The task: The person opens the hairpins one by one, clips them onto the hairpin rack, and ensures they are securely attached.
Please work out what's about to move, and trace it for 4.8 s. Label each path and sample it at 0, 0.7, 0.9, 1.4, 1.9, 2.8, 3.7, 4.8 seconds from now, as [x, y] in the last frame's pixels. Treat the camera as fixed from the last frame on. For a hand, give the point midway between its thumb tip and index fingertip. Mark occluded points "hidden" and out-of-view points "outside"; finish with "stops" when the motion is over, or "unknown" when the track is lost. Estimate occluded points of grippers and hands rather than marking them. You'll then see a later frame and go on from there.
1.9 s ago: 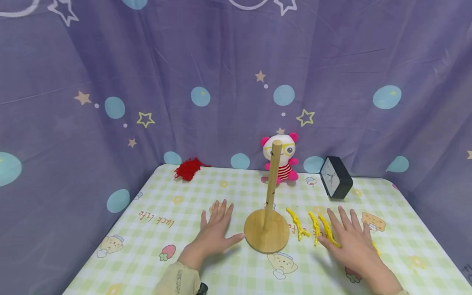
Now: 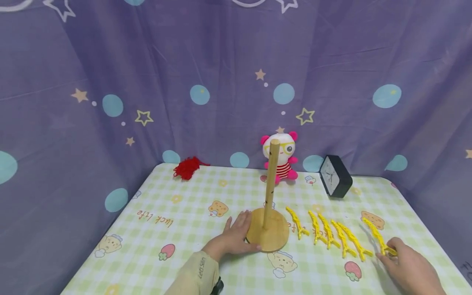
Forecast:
yellow hairpin: [377, 235] [332, 217] [321, 218] [294, 215] [274, 217] [270, 220] stops
right hand: [374, 254] [341, 226] [329, 223] [302, 218] [281, 218] [283, 219] [329, 236] [356, 258]

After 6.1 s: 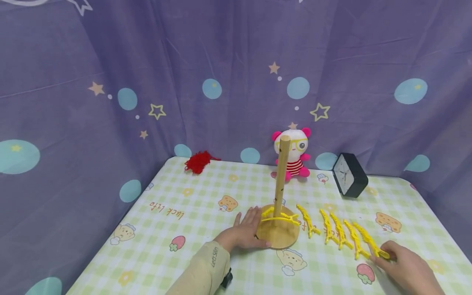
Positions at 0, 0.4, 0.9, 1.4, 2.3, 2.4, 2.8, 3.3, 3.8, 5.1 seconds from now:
yellow hairpin: [369, 240] [371, 228] [346, 218] [326, 213] [286, 211] [285, 211] [280, 213] stops
right hand: [368, 257] [372, 240] [352, 230] [332, 220] [292, 214] [290, 214] [286, 216] [298, 218] [320, 224] [350, 251]

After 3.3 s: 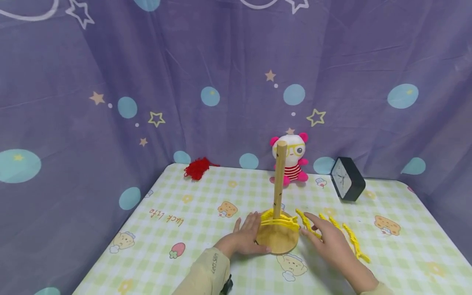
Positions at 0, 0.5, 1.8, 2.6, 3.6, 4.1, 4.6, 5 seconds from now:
yellow hairpin: [354, 240] hidden [354, 240] [355, 238] [317, 213] [297, 212] [282, 214] [280, 215]
right hand: [298, 221] [319, 228] [349, 254] [351, 254] [328, 222] [306, 217] [291, 217] [287, 218]

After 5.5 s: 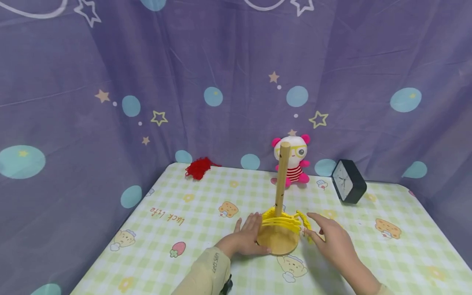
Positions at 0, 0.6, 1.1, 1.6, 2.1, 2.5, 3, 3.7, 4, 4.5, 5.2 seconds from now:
yellow hairpin: [339, 234] [339, 234] [339, 234] [339, 234] [340, 235] [340, 234] [340, 235] [341, 235] [341, 233] [339, 219] [313, 210]
right hand: [301, 223] [328, 234] [337, 243] [335, 248] [334, 251] [333, 251] [333, 252] [335, 252] [338, 247] [341, 230] [321, 216]

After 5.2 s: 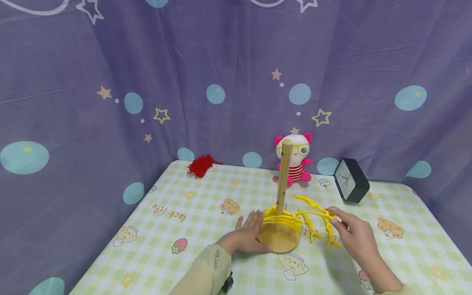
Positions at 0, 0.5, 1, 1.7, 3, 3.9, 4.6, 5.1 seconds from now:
yellow hairpin: [315, 209] [293, 209] [284, 209] [283, 212] stops
yellow hairpin: [329, 231] [329, 231] [329, 231] [329, 231] [329, 231] [329, 230] [330, 229] [330, 219]
right hand: [322, 215] [300, 213] [290, 212] [299, 219] [326, 236] [322, 244] [326, 241] [333, 229]

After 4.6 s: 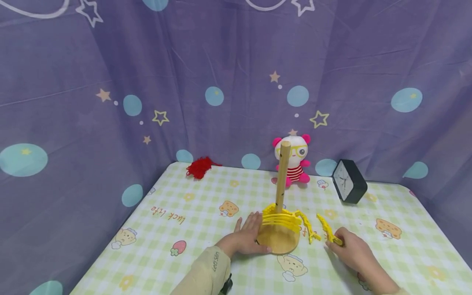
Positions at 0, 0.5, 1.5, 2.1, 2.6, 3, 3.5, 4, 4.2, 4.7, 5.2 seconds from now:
yellow hairpin: [328, 229] [329, 220] [317, 211] [299, 208] [284, 207] stops
right hand: [325, 242] [332, 230] [328, 217] [306, 212] [294, 211] [289, 212] [304, 215] [315, 224] [314, 227] [308, 233] [304, 240]

